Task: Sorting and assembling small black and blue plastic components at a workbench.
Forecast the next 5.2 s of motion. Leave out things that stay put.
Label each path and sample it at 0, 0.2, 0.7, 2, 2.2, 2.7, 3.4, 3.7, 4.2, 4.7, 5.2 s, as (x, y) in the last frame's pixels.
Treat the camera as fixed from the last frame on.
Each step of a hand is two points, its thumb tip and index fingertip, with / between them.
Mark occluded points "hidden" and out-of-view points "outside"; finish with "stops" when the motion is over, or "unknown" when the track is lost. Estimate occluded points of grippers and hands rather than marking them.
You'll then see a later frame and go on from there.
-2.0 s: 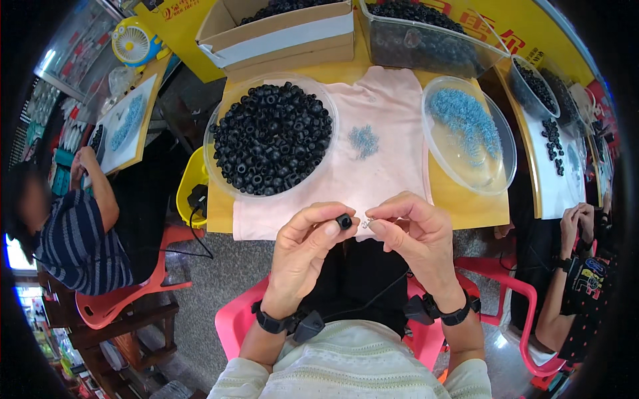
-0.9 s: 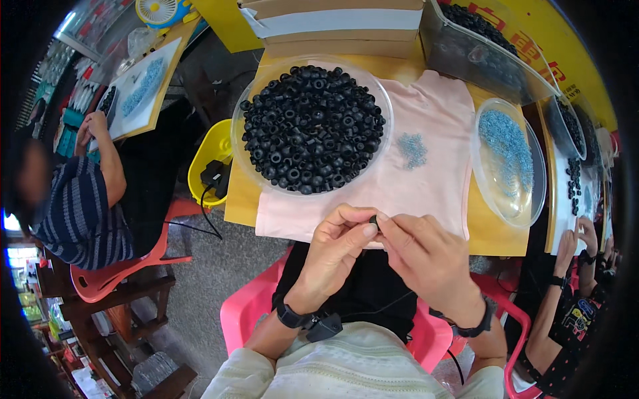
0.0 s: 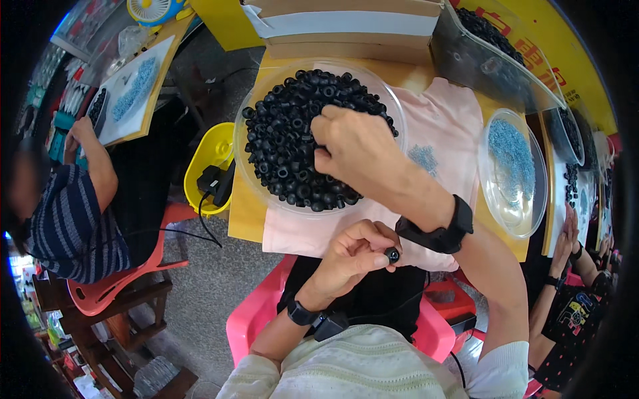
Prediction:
black plastic cord-lock shell: (392, 255) (391, 252) (382, 240) (415, 258) (417, 262) (418, 264) (415, 264) (413, 266) (426, 272) (423, 269) (539, 126)
small bluish metal spring: (393, 256) (392, 252) (383, 239) hidden hidden hidden hidden hidden hidden hidden hidden
small black plastic plunger: hidden (376, 159) (410, 218) (431, 268) (430, 273) (440, 260) (430, 263) (427, 265) (430, 264) (489, 201) (536, 124)
left hand: (382, 260)/(384, 246) (381, 256)/(383, 243) (374, 245)/(375, 232) (407, 263)/(414, 247) (409, 268)/(416, 253) (411, 272)/(413, 254) (411, 273)/(411, 255) (403, 271)/(409, 258) (414, 271)/(421, 268) (409, 267)/(417, 264) (284, 215)/(302, 206)
right hand: (326, 151)/(328, 141) (381, 169)/(386, 156) (438, 223)/(438, 209) (437, 267)/(435, 257) (436, 270)/(433, 260) (444, 265)/(441, 251) (434, 267)/(430, 257) (430, 272)/(431, 258) (427, 279)/(441, 263) (422, 278)/(436, 265) (528, 135)/(536, 131)

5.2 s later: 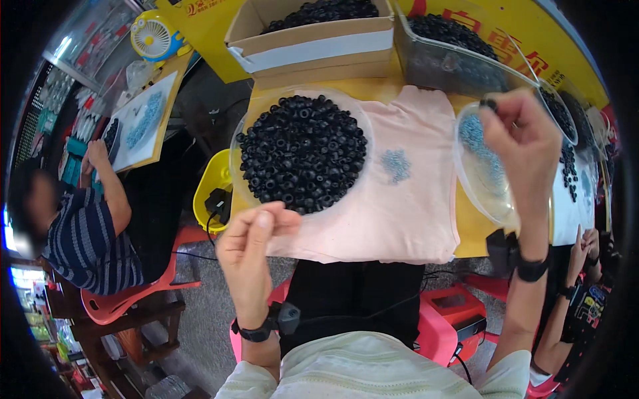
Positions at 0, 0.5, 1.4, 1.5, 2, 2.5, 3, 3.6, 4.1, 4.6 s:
tangled bunch of bluish springs: hidden hidden (403, 170) (406, 172) (411, 187) (407, 197) (405, 200) (407, 208) stops
left hand: (265, 216)/(281, 209) (286, 194)/(284, 180) (290, 187)/(291, 173) (288, 185)/(290, 170) (397, 212)/(401, 195) (402, 205)/(403, 188) (397, 199)/(396, 197) (400, 215)/(403, 201) (399, 212)/(399, 211) (393, 212)/(394, 208)
right hand: (479, 115)/(487, 109) (458, 42)/(465, 37) (414, 170)/(415, 163) (417, 171)/(418, 165) (422, 191)/(425, 181) (416, 202)/(415, 192) (415, 207)/(415, 202) (417, 211)/(418, 209) (414, 215)/(412, 216) (422, 213)/(423, 205)

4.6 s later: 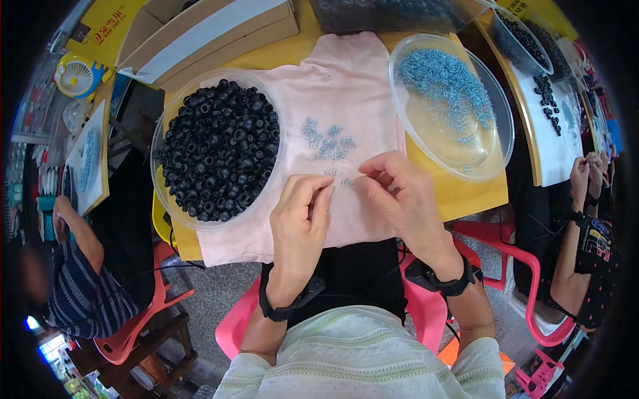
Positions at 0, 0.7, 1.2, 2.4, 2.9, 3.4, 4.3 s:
tangled bunch of bluish springs: (346, 183) (347, 182) (339, 210) hidden hidden hidden hidden
left hand: (331, 190)/(332, 183) (341, 191)/(338, 182) (324, 197)/(318, 188) (341, 192)/(339, 174) (320, 191)/(315, 181) (319, 213)/(316, 205) (249, 171)/(242, 157)
right hand: (367, 183)/(367, 173) (359, 191)/(361, 182) (354, 199)/(354, 186) (358, 184)/(360, 183) (367, 177)/(367, 169) (370, 178)/(370, 171) (380, 179)/(376, 173)

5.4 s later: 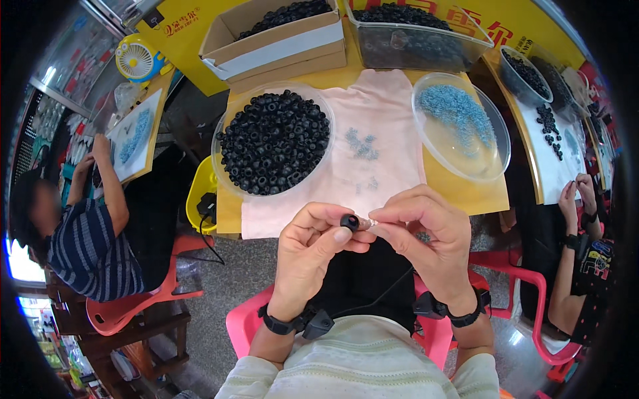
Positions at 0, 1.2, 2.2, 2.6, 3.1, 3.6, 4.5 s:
black plastic cord-lock shell: (349, 222) (299, 223) (306, 229) (314, 230) (336, 235) (345, 238) (349, 227)
small bluish metal spring: (368, 222) (299, 222) (307, 228) (315, 230) (337, 235) (346, 237) (350, 224)
small black plastic plunger: hidden hidden hidden hidden (383, 157) (401, 191) (403, 199)
left hand: (341, 228)/(346, 211) (290, 225)/(299, 217) (301, 227)/(307, 224) (306, 233)/(314, 223) (328, 238)/(336, 229) (339, 240)/(345, 230) (342, 230)/(348, 222)
right hand: (378, 229)/(377, 217) (326, 173)/(325, 169) (309, 157)/(309, 155) (308, 153)/(309, 150) (383, 166)/(384, 156) (412, 201)/(411, 188) (410, 208)/(409, 200)

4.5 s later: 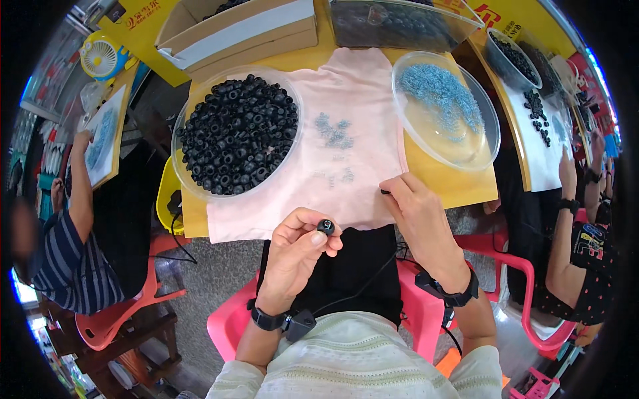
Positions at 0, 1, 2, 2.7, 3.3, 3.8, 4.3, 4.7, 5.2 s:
black plastic cord-lock shell: (326, 227) (350, 213) (348, 213) (348, 218) (357, 220) (362, 230) hidden hidden hidden
small bluish metal spring: (326, 224) hidden (352, 212) hidden hidden hidden hidden hidden hidden
small black plastic plunger: (384, 192) (358, 205) (361, 199) (353, 212) (359, 212) hidden hidden hidden hidden
left hand: (317, 232)/(323, 221) (347, 224)/(342, 207) (344, 221)/(341, 208) (339, 224)/(341, 214) (343, 221)/(353, 216) (347, 228)/(361, 227) (356, 216)/(365, 213) (350, 214)/(362, 212) (339, 234)/(356, 237)
right hand: (393, 201)/(392, 192) (365, 205)/(366, 196) (370, 206)/(363, 192) (365, 214)/(359, 206) (365, 230)/(366, 206) (365, 237)/(364, 216) (372, 231)/(374, 208) (361, 232)/(368, 208) (350, 249)/(360, 234)

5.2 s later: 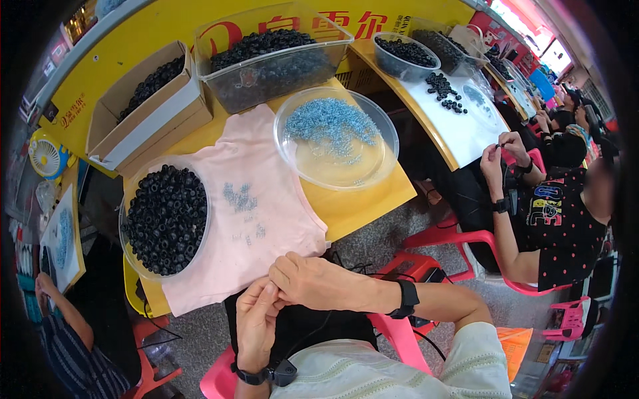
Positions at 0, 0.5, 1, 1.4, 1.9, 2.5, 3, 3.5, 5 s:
black plastic cord-lock shell: hidden hidden hidden hidden (188, 246) (207, 280) (227, 288) (237, 290) (213, 310)
small bluish metal spring: hidden hidden hidden hidden hidden hidden hidden (236, 291) (214, 309)
left hand: (266, 282)/(282, 280) (220, 274)/(242, 262) (145, 255)/(146, 248) (190, 262)/(185, 244) (193, 255)/(183, 241) (207, 291)/(196, 277) (231, 296)/(219, 277) (236, 301)/(230, 283) (209, 315)/(213, 303)
right hand: (284, 291)/(286, 276) (255, 236)/(258, 221) (263, 29)/(270, 8) (265, 193)/(263, 186) (264, 243)/(260, 238) (258, 243)/(253, 240) (284, 210)/(274, 198) (245, 292)/(233, 281) (199, 245)/(202, 237)

